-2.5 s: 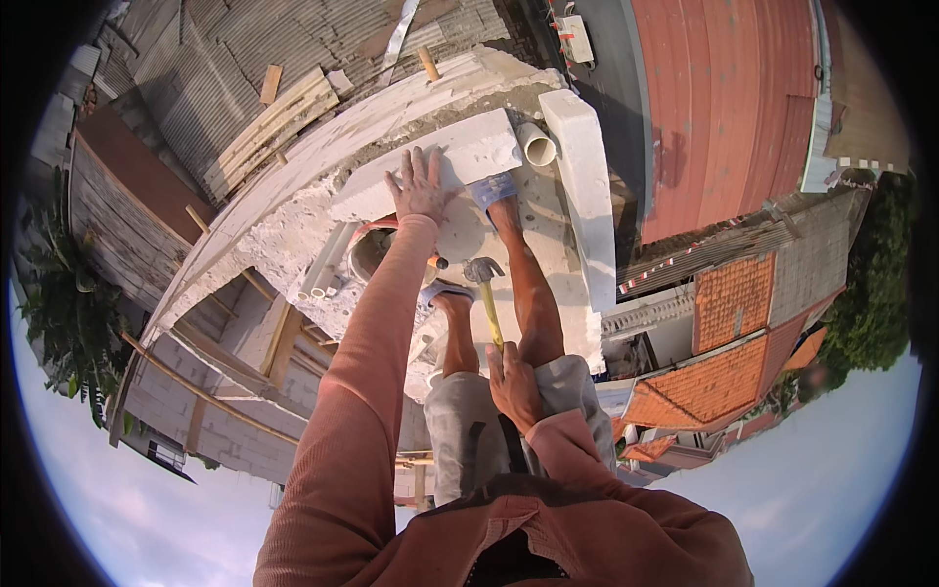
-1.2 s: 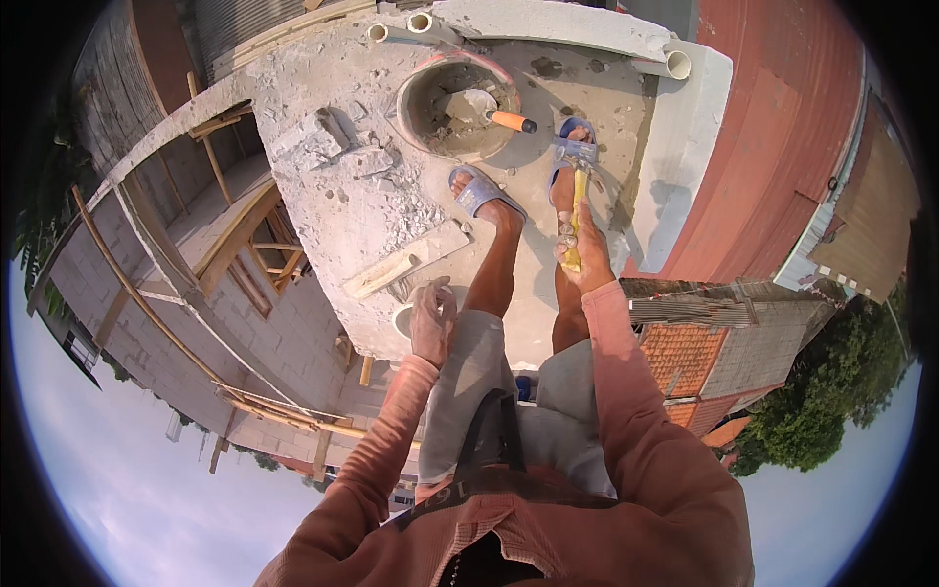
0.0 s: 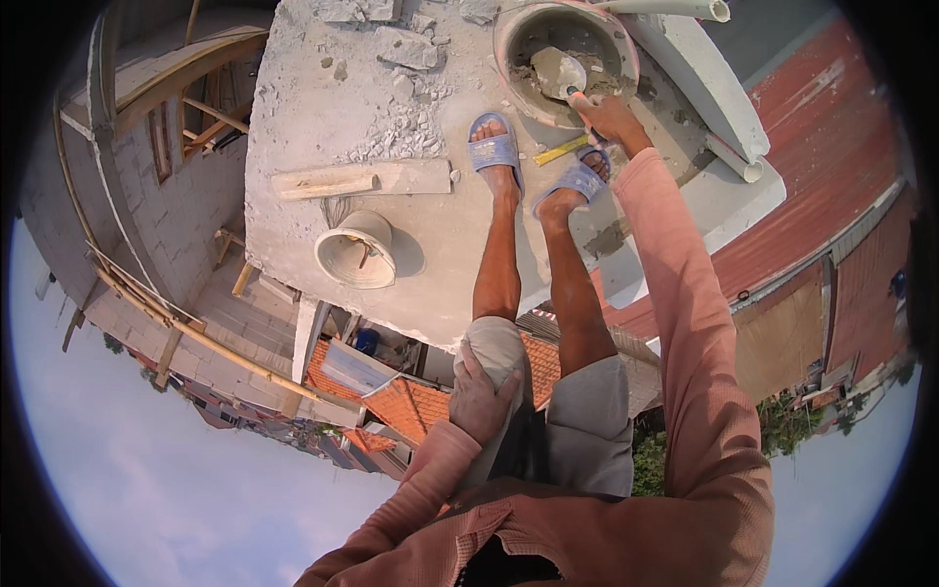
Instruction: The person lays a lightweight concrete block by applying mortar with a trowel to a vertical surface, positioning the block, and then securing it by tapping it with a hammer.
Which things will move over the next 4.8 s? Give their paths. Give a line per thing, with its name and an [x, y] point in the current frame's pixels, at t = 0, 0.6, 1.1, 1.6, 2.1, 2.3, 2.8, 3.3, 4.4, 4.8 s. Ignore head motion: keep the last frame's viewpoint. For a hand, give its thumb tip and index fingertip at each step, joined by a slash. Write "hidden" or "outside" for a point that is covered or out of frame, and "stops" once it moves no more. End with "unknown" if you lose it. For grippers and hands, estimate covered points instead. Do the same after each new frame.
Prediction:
orange-handled trowel: [569, 88] [597, 85] [577, 55] [606, 69] [607, 80] [576, 84] [590, 114] hidden [568, 114] [609, 101]
broken lightweight concrete block: [361, 9] [361, 9] [361, 9] [361, 9] [361, 9] [361, 9] [361, 9] outside outside outside
right hand: [577, 108]/[597, 119] [580, 110]/[591, 105] [579, 93]/[582, 88] [597, 102]/[599, 100] [583, 118]/[589, 110] [570, 115]/[575, 109] [568, 159]/[587, 148] outside [551, 136]/[562, 148] [572, 132]/[581, 139]

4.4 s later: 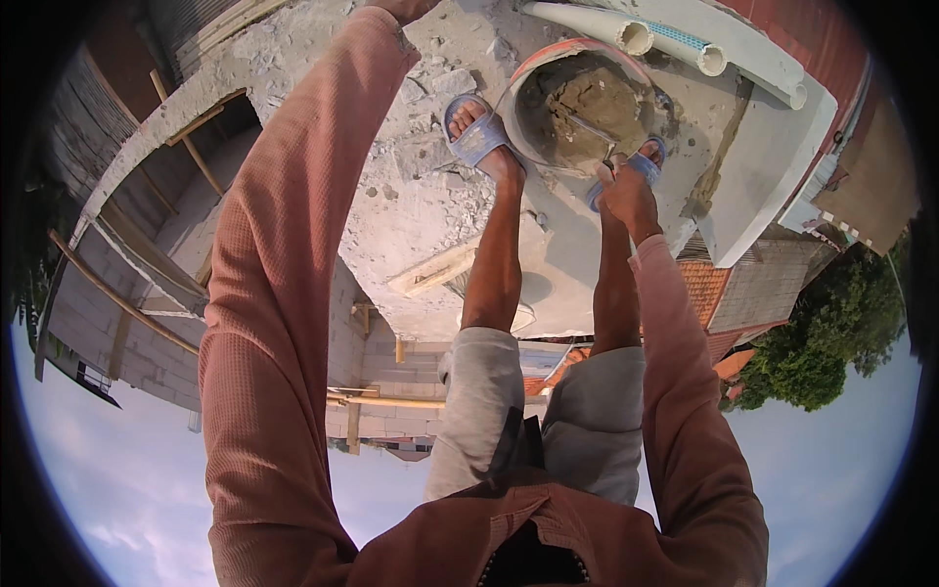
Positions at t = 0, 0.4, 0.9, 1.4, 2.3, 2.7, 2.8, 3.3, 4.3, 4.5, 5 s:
orange-handled trowel: [605, 147] [632, 123] [591, 126] [589, 175] [494, 37] [466, 43] [464, 39] [467, 57] [580, 131] [588, 144] [470, 82]
broken lightweight concrete block: [345, 84] [330, 62] [394, 268] [383, 290] [350, 286] [356, 289] [357, 284] [362, 276] [366, 284] [378, 285] [357, 287]
left hand: [462, 9]/outside [327, 85]/[278, 107] [387, 301]/[363, 304] [375, 331]/[352, 331] [340, 326]/[322, 327] [346, 325]/[327, 326] [347, 324]/[327, 325] [349, 315]/[327, 316] [374, 318]/[325, 317] [387, 321]/[339, 319] [367, 323]/[322, 324]
right hand: [600, 164]/[615, 163] [616, 160]/[628, 156] [582, 142]/[605, 147] [591, 196]/[590, 195] [511, 25]/[492, 46] [479, 26]/[465, 50] [479, 28]/[461, 49] [474, 48]/[457, 69] [572, 153]/[587, 154] [580, 170]/[593, 161] [501, 93]/[468, 112]

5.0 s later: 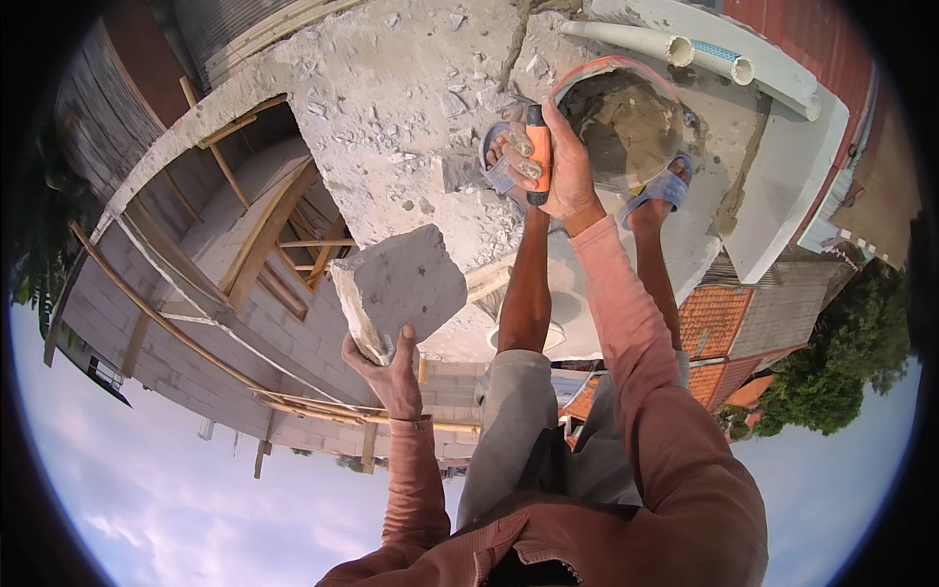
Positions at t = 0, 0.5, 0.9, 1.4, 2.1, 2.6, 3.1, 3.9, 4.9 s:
orange-handled trowel: [524, 91] [516, 66] [515, 161] [556, 227] [568, 225] [577, 214] [573, 216] [635, 229] [653, 138]
broken lightweight concrete block: [399, 289] [371, 242] outside outside [575, 1] [572, 4] [578, 2] outside [574, 2]
left hand: [407, 327]/[357, 327] [385, 286]/[320, 275] [469, 26]/outside [538, 14]/outside [541, 36]/outside [536, 40]/outside [550, 25]/outside [597, 23]/outside [420, 130]/[398, 118]
right hand: [554, 103]/[521, 120] [530, 69]/[513, 96] [530, 172]/[517, 202] [576, 242]/[562, 273] [589, 242]/[576, 273] [600, 238]/[586, 268] [600, 238]/[584, 269] [649, 250]/[631, 257] [640, 182]/[652, 160]

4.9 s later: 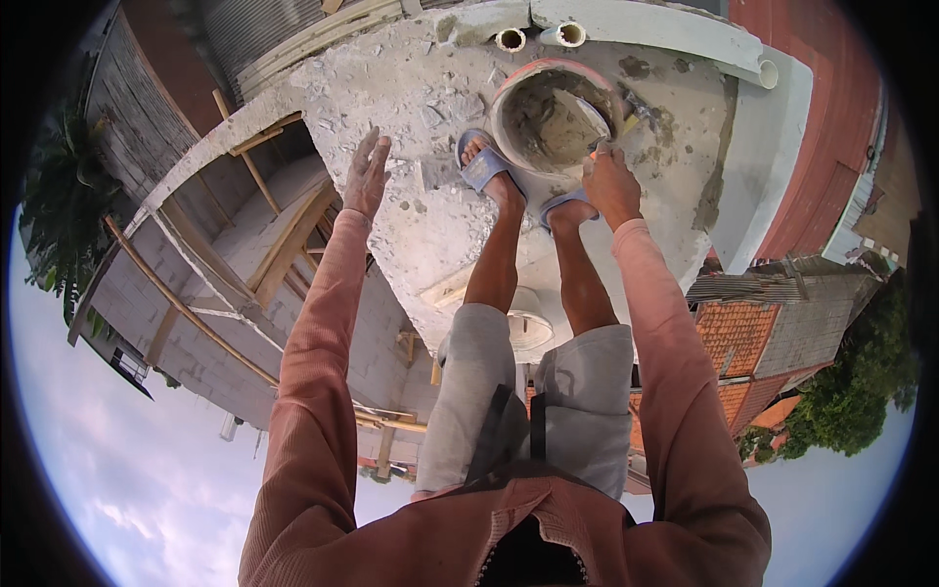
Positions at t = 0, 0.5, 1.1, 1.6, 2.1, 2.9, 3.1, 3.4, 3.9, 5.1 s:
orange-handled trowel: [597, 128] [580, 108] [593, 128] [596, 129] [568, 146] [462, 112] [455, 81] [463, 98] [444, 125] [597, 134]
broken lightweight concrete block: [481, 21] [481, 21] [481, 21] [481, 21] [477, 24] outside outside outside [473, 13] [444, 3]
left hand: [384, 139]/[376, 132] [389, 379]/[380, 364] [328, 213]/[299, 168] [457, 66]/outside [468, 43]/outside outside outside outside [462, 26]/outside outside
right hand: [587, 169]/[601, 149] [573, 137]/[576, 130] [584, 155]/[589, 149] [596, 154]/[600, 150] [566, 164]/[577, 163] [471, 124]/[445, 130] [464, 95]/[437, 103] [473, 116]/[449, 127] [461, 141]/[444, 154] [588, 167]/[592, 164]

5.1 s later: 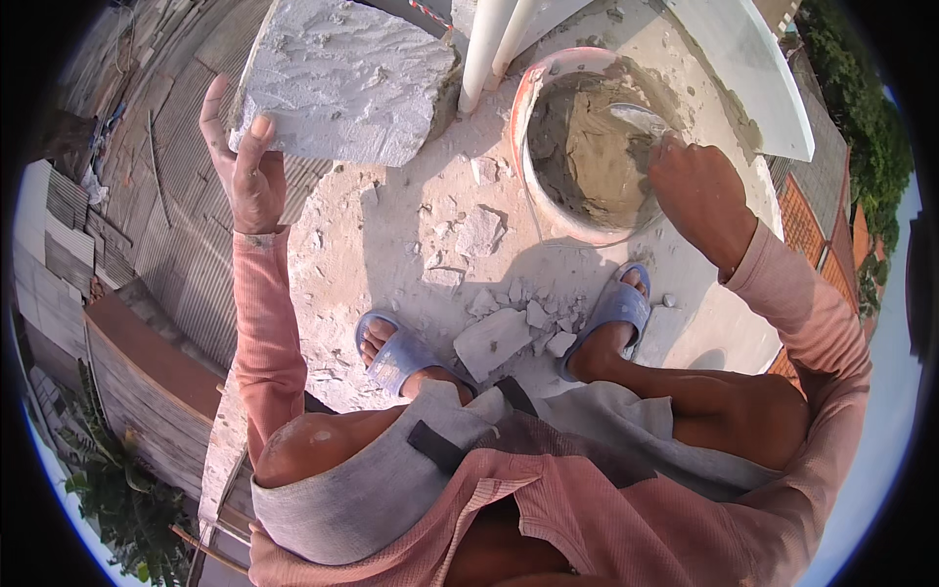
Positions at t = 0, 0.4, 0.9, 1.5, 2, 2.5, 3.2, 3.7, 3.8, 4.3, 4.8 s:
orange-handled trowel: [650, 128] [640, 172] [665, 142] [607, 177] [670, 183] [700, 189] [709, 197] [656, 174] [636, 154] stops
broken lightweight concrete block: [346, 81] [343, 119] [437, 179] [436, 159] [345, 99] [380, 56] [435, 63] [433, 66] [433, 66] [419, 99] [431, 89]
left hand: [263, 118]/[239, 78] [225, 148]/[270, 94] [307, 141]/[377, 102] [284, 131]/[351, 83] [205, 134]/[258, 74] [390, 93]/[309, 46] [445, 118]/[375, 62] [431, 150]/[356, 60] [425, 159]/[349, 78] [341, 179]/[327, 167] [331, 191]/[322, 177]
right hand: [679, 171]/[679, 164] [670, 195]/[673, 178] [659, 225]/[652, 182] [583, 238]/[591, 191] [649, 244]/[660, 212] [679, 233]/[689, 215] [694, 237]/[699, 222] [707, 199]/[703, 181] [698, 188]/[691, 147] [406, 124]/[387, 57] [414, 127]/[410, 77]

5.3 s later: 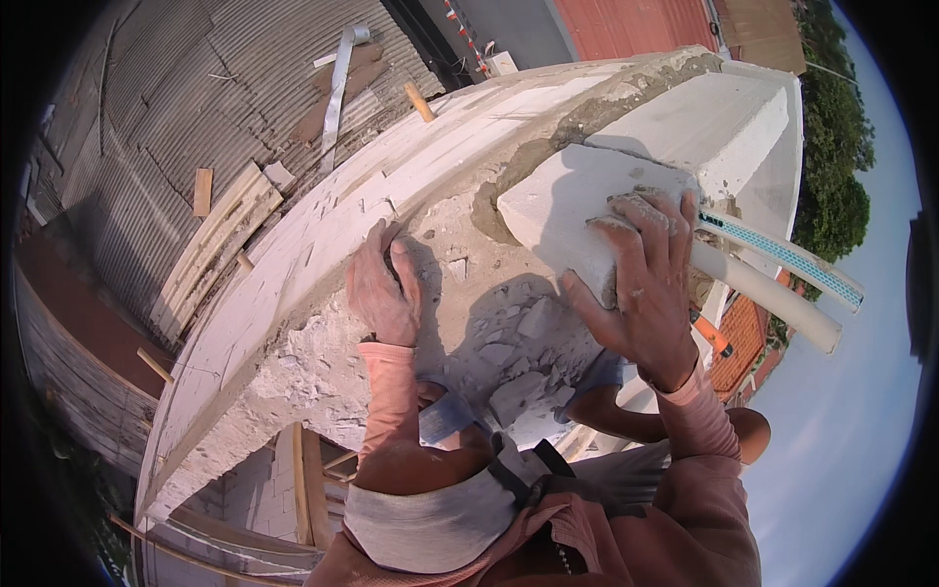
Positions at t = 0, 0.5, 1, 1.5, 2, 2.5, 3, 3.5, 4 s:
broken lightweight concrete block: [594, 213] [605, 215] [619, 211] [599, 217] [608, 224] [630, 236] stops
left hand: [402, 244]/[385, 222] [609, 146]/[609, 138] [564, 159]/[573, 130] [539, 268]/[522, 200] [540, 262]/[517, 196] [542, 261]/[528, 192] [539, 256]/[524, 186] [573, 265]/[538, 170] [568, 260]/[543, 181]
right hand: [584, 276]/[606, 226] [573, 271]/[598, 217] [571, 270]/[590, 224] [573, 265]/[597, 225] [571, 270]/[597, 220] [633, 333]/[642, 309] [647, 365]/[653, 345] [742, 333]/[738, 321] [680, 328]/[686, 315]

